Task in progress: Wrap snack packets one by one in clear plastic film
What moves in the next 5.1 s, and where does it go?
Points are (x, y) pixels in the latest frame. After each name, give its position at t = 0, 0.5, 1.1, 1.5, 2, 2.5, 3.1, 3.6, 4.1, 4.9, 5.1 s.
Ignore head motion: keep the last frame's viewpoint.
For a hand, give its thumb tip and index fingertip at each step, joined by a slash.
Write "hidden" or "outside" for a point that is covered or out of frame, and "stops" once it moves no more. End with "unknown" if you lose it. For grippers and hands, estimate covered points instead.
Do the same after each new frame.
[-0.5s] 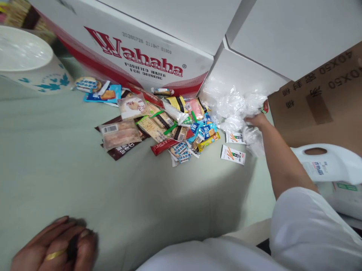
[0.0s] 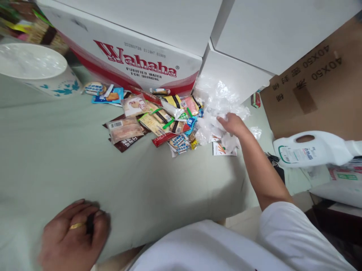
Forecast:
white paper bowl with blue print: (40, 69) (40, 69) (40, 69) (40, 69) (45, 73) (87, 114) (217, 180) (233, 98) (267, 134) (245, 187) (269, 152)
sheet of clear plastic film: hidden hidden (198, 172) (171, 176) (175, 169) (161, 176) (161, 176) (177, 166) (173, 176) (195, 186) (195, 186)
left hand: (104, 213)/(103, 213) (102, 212)/(102, 211) (176, 180)/(176, 183) (168, 169)/(165, 171) (6, 82)/(3, 84) (58, 144)/(66, 139) (185, 210)/(194, 208) (158, 172)/(164, 171) (158, 178)/(163, 168) (191, 200)/(193, 189) (163, 196)/(163, 195)

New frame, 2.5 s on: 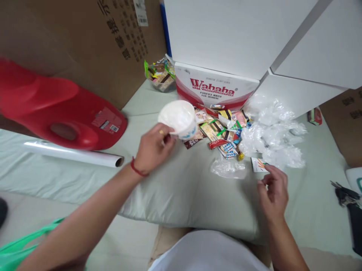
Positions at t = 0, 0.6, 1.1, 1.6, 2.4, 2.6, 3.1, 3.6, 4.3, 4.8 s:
white paper bowl with blue print: (178, 120) (271, 187) (288, 113) (340, 150) (305, 205) (341, 176) (334, 136) (327, 101) stops
sheet of clear plastic film: (228, 167) (228, 167) (229, 167) (231, 172) (254, 183) (254, 183) (254, 183) (247, 187) (232, 171) (238, 182)
clear plastic tub: (162, 76) (162, 76) (162, 76) (162, 76) (162, 76) (162, 76) (162, 76) (162, 76) (163, 82) (183, 118)
left hand: (175, 135)/(175, 133) (247, 199)/(257, 199) (212, 168)/(216, 169) (217, 172)/(218, 165) (244, 199)/(242, 191) (219, 188)/(215, 189) (187, 178)/(185, 178) (184, 160)/(184, 161) (168, 94)/(164, 95) (174, 133)/(166, 132)
right hand: (251, 180)/(258, 166) (296, 182)/(272, 169) (276, 118)/(304, 95) outside/(318, 125) (318, 228)/(312, 224) (349, 167)/outside (329, 149)/(326, 142) (250, 195)/(242, 183) (234, 186)/(227, 178) (235, 186)/(228, 179)

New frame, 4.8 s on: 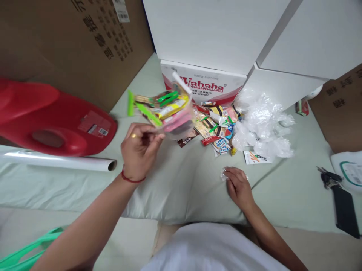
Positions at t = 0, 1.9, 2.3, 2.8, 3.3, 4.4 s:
sheet of clear plastic film: (227, 175) (219, 153) (219, 152) (219, 154) (218, 162) (232, 167)
clear plastic tub: (173, 117) (323, 131) (318, 121) (313, 111) stops
yellow wafer packets: (171, 108) (202, 109) stops
left hand: (163, 132)/(155, 132) (227, 176)/(231, 170) (226, 176)/(231, 171) (224, 172)/(229, 174) (214, 154)/(211, 158) (213, 152)/(211, 153)
right hand: (229, 179)/(222, 173) (311, 140)/(310, 145) unknown

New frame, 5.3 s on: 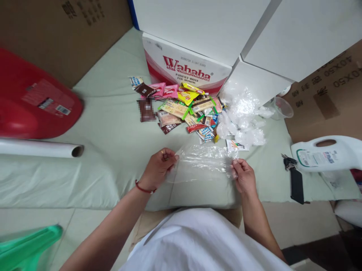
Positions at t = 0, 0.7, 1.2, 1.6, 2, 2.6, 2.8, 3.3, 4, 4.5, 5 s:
sheet of clear plastic film: (204, 162) (204, 169) (202, 169) (195, 181) (192, 178) (190, 168) (190, 174) (193, 177) (184, 174) stops
heap of crumpled plastic film: (242, 117) (242, 117) (242, 117) (242, 117) (242, 117) (242, 117) (242, 117) (242, 117) (248, 117) (247, 113) (244, 108)
left hand: (183, 157)/(173, 157) (172, 171)/(164, 162) (180, 169)/(164, 157) (177, 167)/(173, 171) (167, 156)/(158, 153) (176, 179)/(161, 169) (163, 191)/(153, 180) (198, 175)/(199, 165) (179, 167)/(180, 152) (179, 166)/(179, 153) (176, 157)/(180, 146)
right hand: (233, 160)/(234, 163) (238, 165)/(240, 164) (200, 164)/(196, 165) (207, 162)/(209, 165) (217, 157)/(219, 159) (214, 155)/(216, 158) (216, 154)/(218, 158) (214, 156)/(216, 159) (226, 127)/(228, 118) (235, 126)/(233, 116) (215, 108)/(213, 102)

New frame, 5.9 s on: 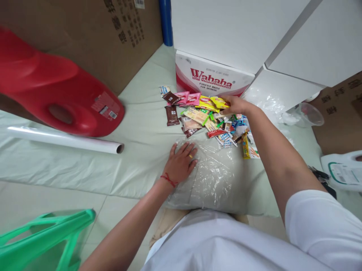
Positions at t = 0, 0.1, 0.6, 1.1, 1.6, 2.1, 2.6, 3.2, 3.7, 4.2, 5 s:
sheet of clear plastic film: (205, 175) (205, 175) (205, 175) (205, 175) (205, 175) (205, 175) (205, 175) (205, 175) (205, 175) (201, 173) (200, 162)
yellow wafer packets: (213, 103) (213, 103) (204, 102) (211, 158) (202, 168) (201, 166) (197, 164) (201, 165) (200, 168) stops
left hand: (196, 160)/(198, 150) (196, 160)/(198, 150) (196, 160)/(199, 150) (192, 156)/(197, 144) (183, 149)/(189, 140) (185, 149)/(190, 139) (180, 148)/(187, 137) (168, 146)/(178, 135) (184, 165)/(186, 150) (171, 203)/(178, 201) (177, 175)/(180, 171)

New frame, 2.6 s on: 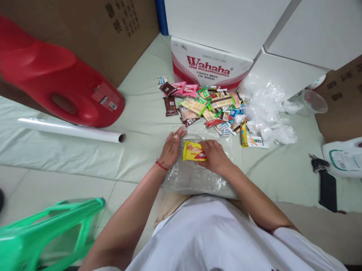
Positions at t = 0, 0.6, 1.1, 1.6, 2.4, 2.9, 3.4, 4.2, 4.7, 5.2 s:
sheet of clear plastic film: (198, 163) (198, 163) (198, 163) (200, 159) (199, 150) (200, 146) (195, 151) (196, 154) (195, 155) (199, 155)
left hand: (178, 135)/(185, 126) (166, 133)/(177, 124) (182, 151)/(183, 137) (171, 187)/(178, 185) (175, 159)/(177, 155) (199, 160)/(204, 152) (193, 160)/(202, 153) (173, 145)/(172, 147) (171, 145)/(167, 145) (181, 154)/(184, 154)
right hand: (199, 163)/(199, 144) (201, 161)/(198, 143) (210, 172)/(208, 151) (223, 187)/(218, 186) (219, 149)/(222, 154) (201, 132)/(199, 123) (196, 149)/(196, 149) (191, 166)/(184, 163) (188, 177)/(182, 179) (188, 177)/(180, 176)

